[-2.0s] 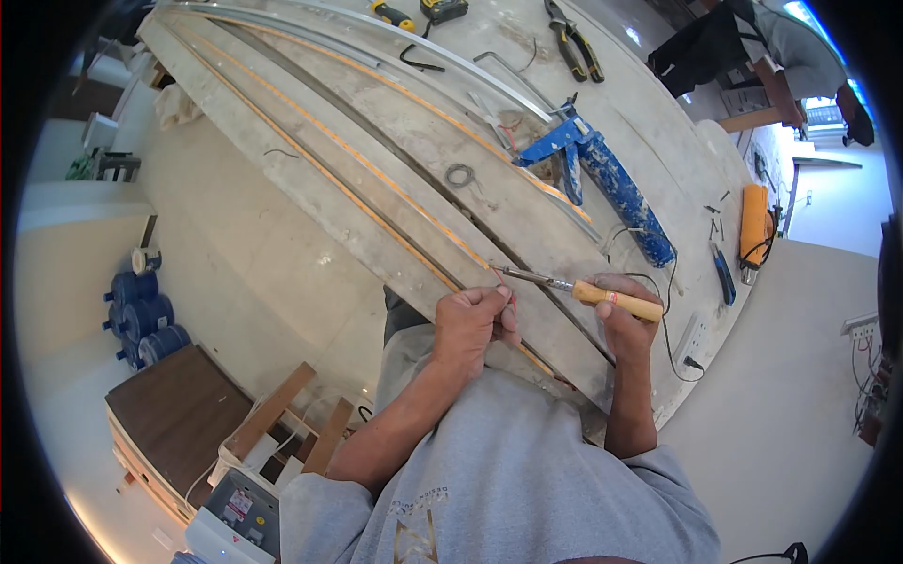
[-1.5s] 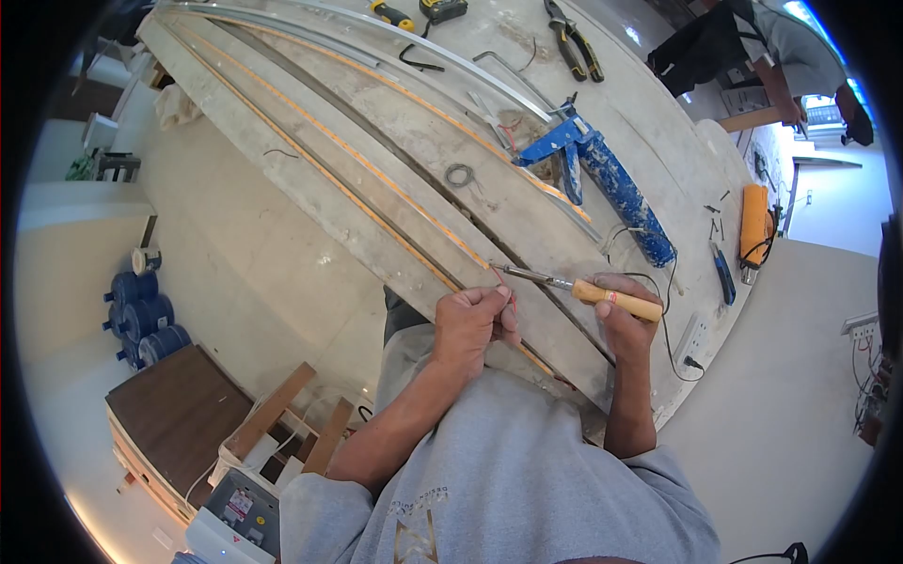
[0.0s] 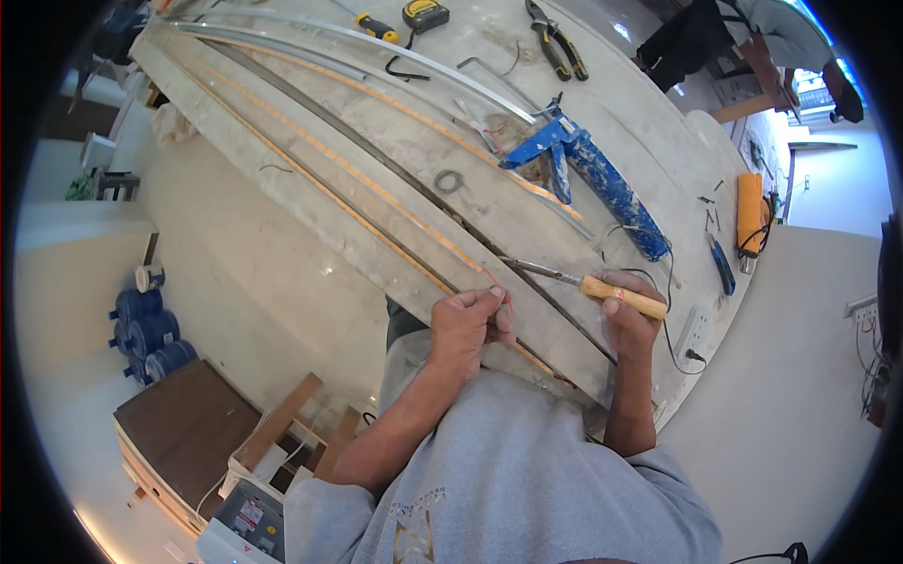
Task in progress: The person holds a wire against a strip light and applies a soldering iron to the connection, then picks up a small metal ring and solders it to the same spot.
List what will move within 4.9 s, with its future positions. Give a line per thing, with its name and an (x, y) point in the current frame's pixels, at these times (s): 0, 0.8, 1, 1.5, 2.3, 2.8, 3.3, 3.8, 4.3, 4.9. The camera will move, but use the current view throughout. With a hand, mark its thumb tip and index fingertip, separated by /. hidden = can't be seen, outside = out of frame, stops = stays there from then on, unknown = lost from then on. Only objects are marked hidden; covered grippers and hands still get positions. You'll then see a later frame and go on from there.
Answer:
wooden-handled soldering iron: (586, 285) (590, 293) (586, 300) (612, 314) (609, 362) (582, 368) (606, 327) (601, 298) (603, 302) (605, 333)
short red wire: (492, 281) (492, 282) (492, 285) hidden hidden (460, 204) (447, 225) (436, 238) (407, 190) (423, 161)
left hand: (499, 284)/(508, 296) (502, 288)/(509, 297) (505, 293)/(509, 301) (435, 242)/(440, 237) (470, 223)/(475, 218) (463, 216)/(460, 211) (447, 241)/(437, 243) (437, 259)/(431, 258) (409, 203)/(407, 202) (457, 178)/(464, 174)
right hand: (610, 304)/(608, 275) (613, 314)/(611, 283) (612, 320)/(608, 292) (632, 340)/(629, 311) (620, 396)/(629, 381) (596, 400)/(604, 384) (629, 359)/(634, 336) (630, 328)/(631, 302) (634, 330)/(634, 309) (633, 364)/(631, 339)

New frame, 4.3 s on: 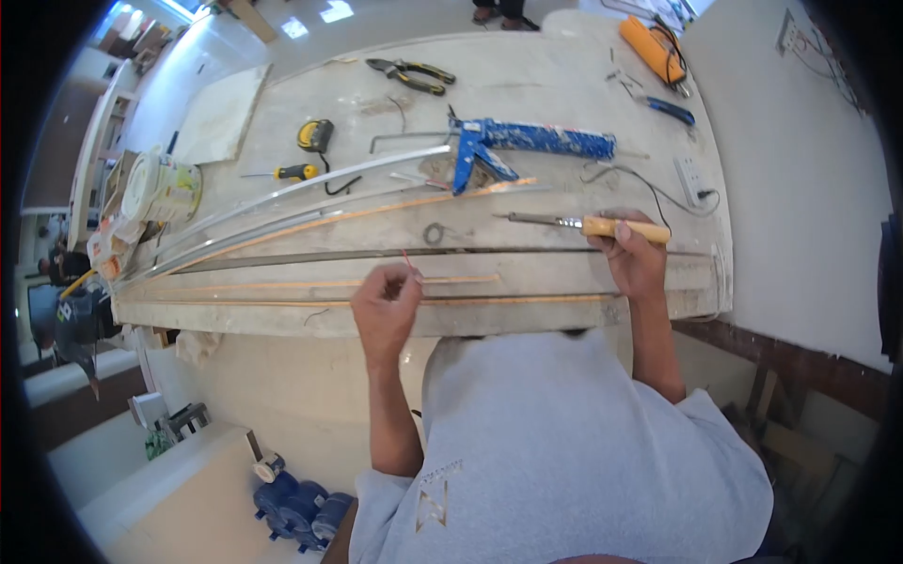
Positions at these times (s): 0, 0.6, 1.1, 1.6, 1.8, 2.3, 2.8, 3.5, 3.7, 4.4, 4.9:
wooden-handled soldering iron: (587, 226) (607, 243) (607, 248) (602, 249) (601, 251) (586, 270) (587, 268) (588, 239) (585, 233) (553, 222) (552, 226)
short red wire: (409, 264) (403, 236) (398, 217) (386, 223) stops
small ring-shaped coil of solder wire: (435, 233) (435, 233) (435, 233) (433, 233) (448, 243) (487, 250) (466, 253) (512, 311) (519, 307) (523, 277) (521, 279)
left hand: (416, 272)/(415, 272) (433, 229)/(434, 223) (388, 227)/(389, 221) (432, 231)/(426, 223) (446, 241)/(444, 236) (481, 245)/(483, 240) (461, 250)/(457, 243) (502, 313)/(503, 313) (510, 309)/(511, 303) (513, 288)/(522, 278) (512, 289)/(521, 280)
right hand: (623, 224)/(612, 211) (644, 246)/(629, 231) (643, 252)/(632, 236) (638, 254)/(626, 237) (637, 252)/(626, 237) (613, 266)/(605, 256) (613, 267)/(606, 255) (613, 227)/(596, 217) (608, 221)/(590, 212) (574, 204)/(558, 199) (573, 211)/(555, 205)

